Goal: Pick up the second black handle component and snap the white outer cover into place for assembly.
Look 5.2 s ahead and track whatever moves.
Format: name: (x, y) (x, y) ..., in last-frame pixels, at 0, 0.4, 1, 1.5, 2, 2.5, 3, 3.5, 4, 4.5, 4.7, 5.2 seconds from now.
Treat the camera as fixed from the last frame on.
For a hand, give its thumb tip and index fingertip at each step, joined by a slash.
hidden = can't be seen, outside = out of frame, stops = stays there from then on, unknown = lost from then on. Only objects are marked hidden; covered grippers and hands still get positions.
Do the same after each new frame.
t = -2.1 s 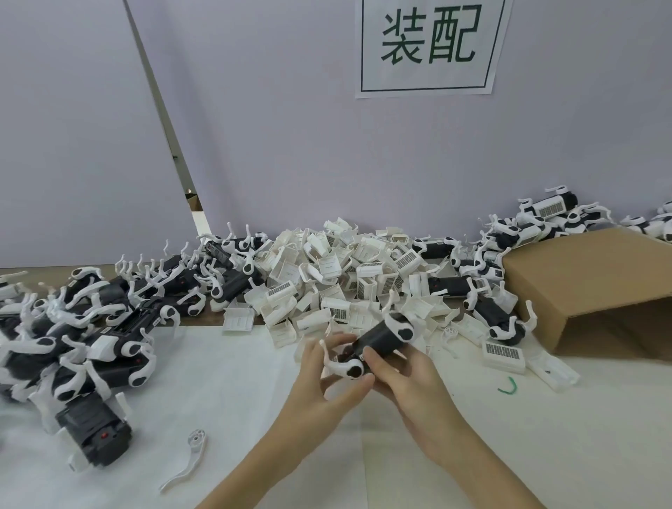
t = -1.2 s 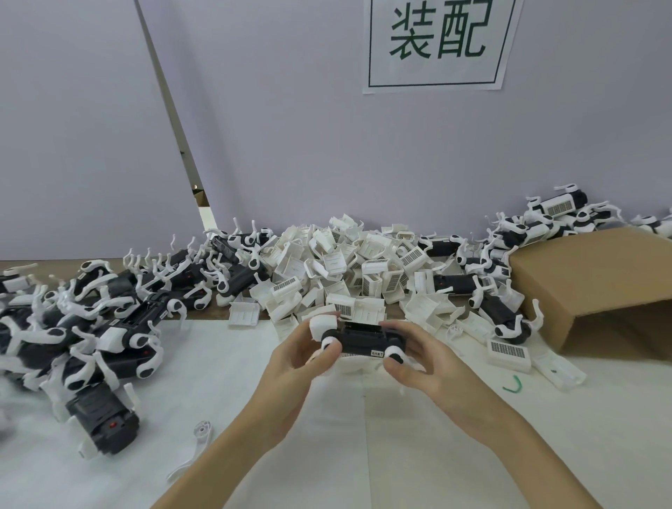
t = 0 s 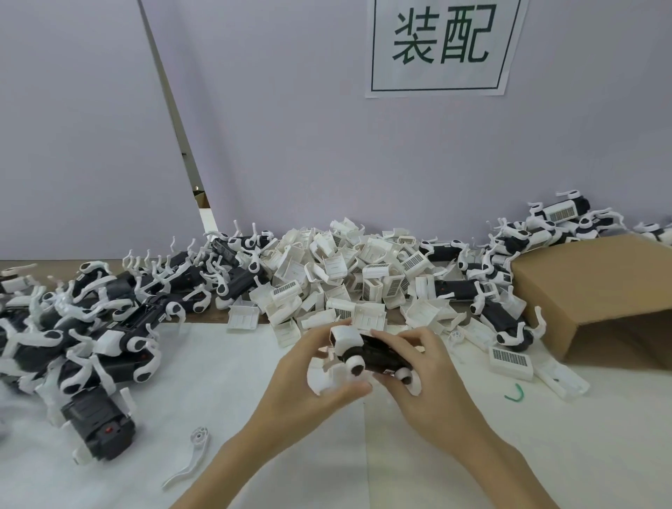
black toy body with white legs: (373, 354) (360, 355) (338, 339) (341, 342) (363, 369) (365, 378) (356, 365) (351, 365) (355, 362) (359, 362) (356, 366) (363, 368)
white cover with barcode pattern: hidden hidden hidden (416, 330) (378, 351) (375, 373) (360, 370) (359, 370) (357, 363) (358, 352) (357, 354) (375, 365)
left hand: (363, 372)/(353, 328) (334, 334)/(342, 348) (334, 347)/(322, 328) (335, 345)/(321, 332) (358, 381)/(344, 327) (357, 388)/(354, 337) (355, 372)/(350, 327) (357, 376)/(349, 329) (344, 353)/(343, 322) (351, 371)/(353, 345) (349, 372)/(349, 348) (375, 385)/(361, 334)
right hand: (377, 373)/(372, 332) (378, 362)/(369, 348) (394, 351)/(388, 322) (431, 339)/(425, 321) (399, 343)/(384, 337) (384, 358)/(369, 375) (363, 374)/(359, 344) (367, 372)/(361, 344) (362, 375)/(359, 328) (365, 382)/(363, 346) (362, 382)/(361, 348) (372, 389)/(361, 341)

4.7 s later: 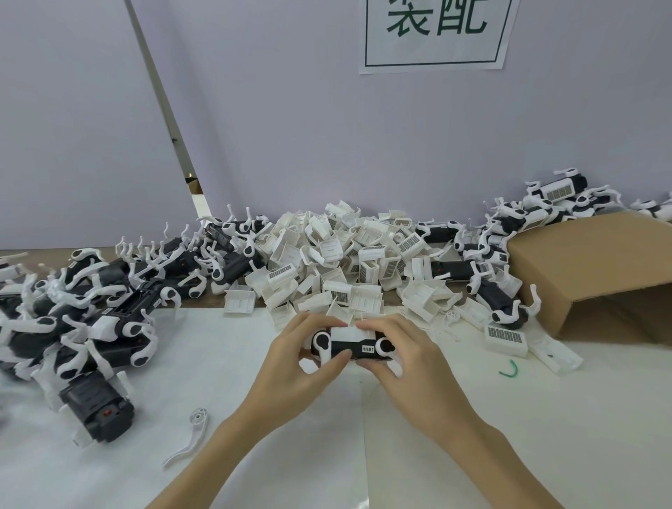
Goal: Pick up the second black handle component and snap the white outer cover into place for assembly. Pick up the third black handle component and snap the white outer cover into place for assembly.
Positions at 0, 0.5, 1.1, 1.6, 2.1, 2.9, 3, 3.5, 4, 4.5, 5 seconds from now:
black toy body with white legs: (353, 345) (360, 347) (375, 351) (357, 337) (347, 334) (365, 324) (409, 262) (479, 223) stops
white cover with barcode pattern: (353, 334) (372, 344) (369, 339) (366, 334) (354, 330) (369, 308) hidden hidden hidden hidden hidden
black toy body with white legs: (237, 268) (237, 268) (237, 268) (237, 268) (237, 268) (237, 268) (237, 268) (237, 268) (244, 258) (381, 336) (379, 326)
left hand: (346, 352)/(346, 328) (372, 363)/(357, 314) (395, 375)/(380, 321) (359, 365)/(342, 298) (347, 351)/(338, 315) (312, 312)/(325, 303) (298, 303)/(308, 298) (262, 305)/(257, 296) (249, 275)/(245, 282) (358, 355)/(372, 357) (360, 330)/(319, 282)
right hand: (358, 361)/(357, 327) (368, 367)/(357, 321) (373, 370)/(354, 321) (357, 369)/(366, 305) (376, 352)/(374, 295) (385, 325)/(379, 307) (430, 255)/(417, 261) (419, 318)/(407, 321) (409, 333)/(393, 340) (398, 320)/(381, 325) (398, 317)/(381, 317)

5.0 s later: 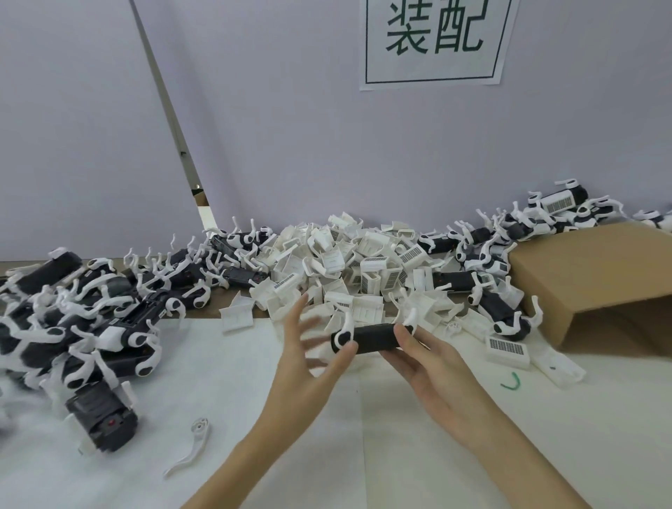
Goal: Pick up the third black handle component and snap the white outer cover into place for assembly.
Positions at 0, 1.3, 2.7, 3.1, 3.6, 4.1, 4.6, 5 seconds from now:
black toy body with white legs: (374, 338) (356, 339) (352, 339) (338, 345) (343, 350) (350, 356) stops
white cover with barcode pattern: hidden hidden hidden hidden (425, 380) (419, 351) (420, 346) (410, 348)
left hand: (358, 342)/(319, 294) (342, 338)/(332, 326) (344, 353)/(328, 296) (309, 328)/(318, 317) (311, 328)/(321, 323) (321, 335)/(330, 329) (324, 338)/(333, 329) (329, 340)/(335, 331)
right hand: (397, 329)/(381, 328) (376, 350)/(374, 315) (373, 359)/(411, 282) (399, 332)/(392, 316) (419, 360)/(415, 354) (407, 350)/(415, 337) (402, 344)/(407, 345) (392, 348)/(398, 354)

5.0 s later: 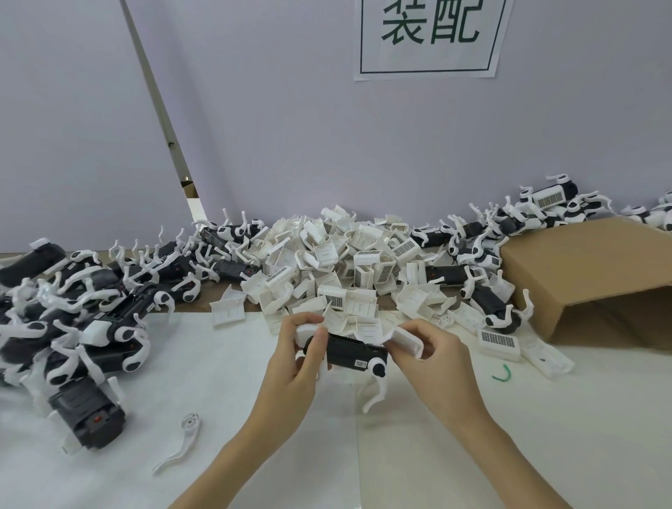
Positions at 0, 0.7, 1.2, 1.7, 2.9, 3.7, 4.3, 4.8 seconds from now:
black toy body with white legs: (346, 352) (351, 354) (350, 362) (352, 359) (348, 352) (357, 360) (356, 345) (559, 215)
white cover with barcode pattern: (404, 341) (374, 331) (358, 351) (354, 347) (360, 359) (362, 353) (365, 341) hidden
left hand: (323, 334)/(329, 325) (330, 337)/(329, 322) (331, 339)/(332, 323) (357, 364)/(354, 332) (343, 357)/(335, 318) (354, 361)/(346, 337) (334, 336)/(332, 327) (298, 328)/(301, 327)
right hand: (386, 341)/(392, 347) (389, 344)/(371, 312) (351, 387)/(343, 326) (358, 381)/(352, 329) (346, 369)/(348, 330) (368, 343)/(351, 335) (363, 365)/(356, 332) (476, 274)/(463, 273)

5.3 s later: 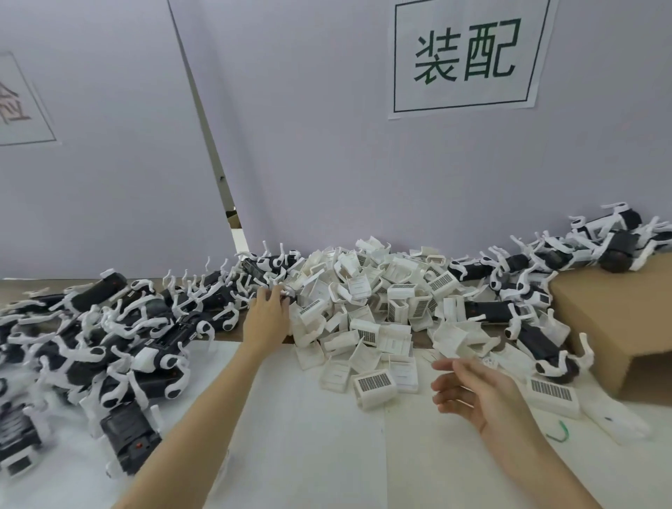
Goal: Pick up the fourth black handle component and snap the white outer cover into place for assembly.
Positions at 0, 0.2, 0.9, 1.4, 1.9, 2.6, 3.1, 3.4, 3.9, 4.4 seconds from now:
black toy body with white legs: (271, 301) (279, 303) (310, 347) (353, 395) (385, 407) (380, 387) (375, 399) (384, 379) (379, 406) (371, 391)
left hand: (284, 301)/(279, 291) (290, 305)/(293, 282) (320, 342)/(314, 312) (363, 386)/(372, 349) (371, 392)/(372, 353) (360, 363)/(345, 344) (354, 358)/(351, 366) (361, 397)/(355, 342) (353, 366)/(362, 350) (363, 380)/(365, 364)
right hand: (455, 366)/(435, 372) (456, 365)/(436, 373) (446, 372)/(426, 381) (390, 391)/(392, 346) (415, 363)/(383, 373) (414, 377)/(407, 356) (410, 381)/(399, 387) (432, 380)/(414, 342) (398, 397)/(416, 344) (391, 386)/(395, 355)

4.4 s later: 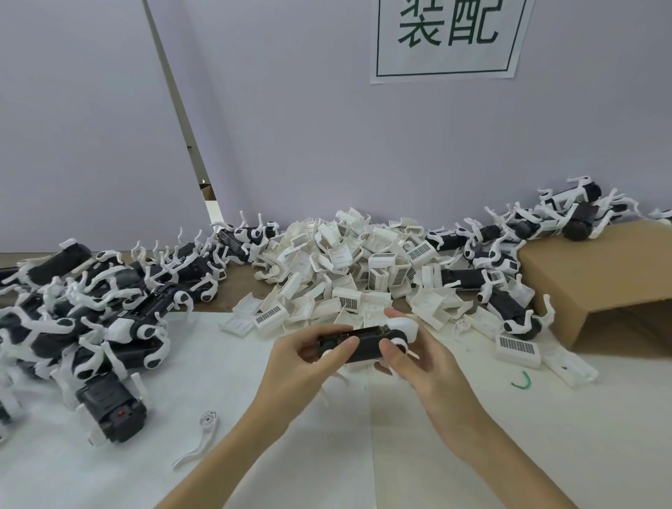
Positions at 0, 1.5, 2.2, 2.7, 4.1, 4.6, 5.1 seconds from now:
black toy body with white legs: (363, 343) (373, 341) (366, 351) (359, 353) (341, 351) (350, 361) (350, 361)
white cover with barcode pattern: hidden hidden hidden hidden hidden (423, 336) (429, 315)
left hand: (350, 339)/(350, 326) (362, 342)/(364, 325) (360, 381)/(346, 325) (383, 366)/(354, 335) (320, 332)/(315, 323) (330, 342)/(324, 328) (334, 342)/(326, 329)
right hand: (378, 343)/(380, 316) (379, 360)/(380, 325) (377, 382)/(386, 328) (366, 382)/(364, 329) (401, 348)/(404, 349) (405, 337)/(407, 327) (440, 320)/(413, 315)

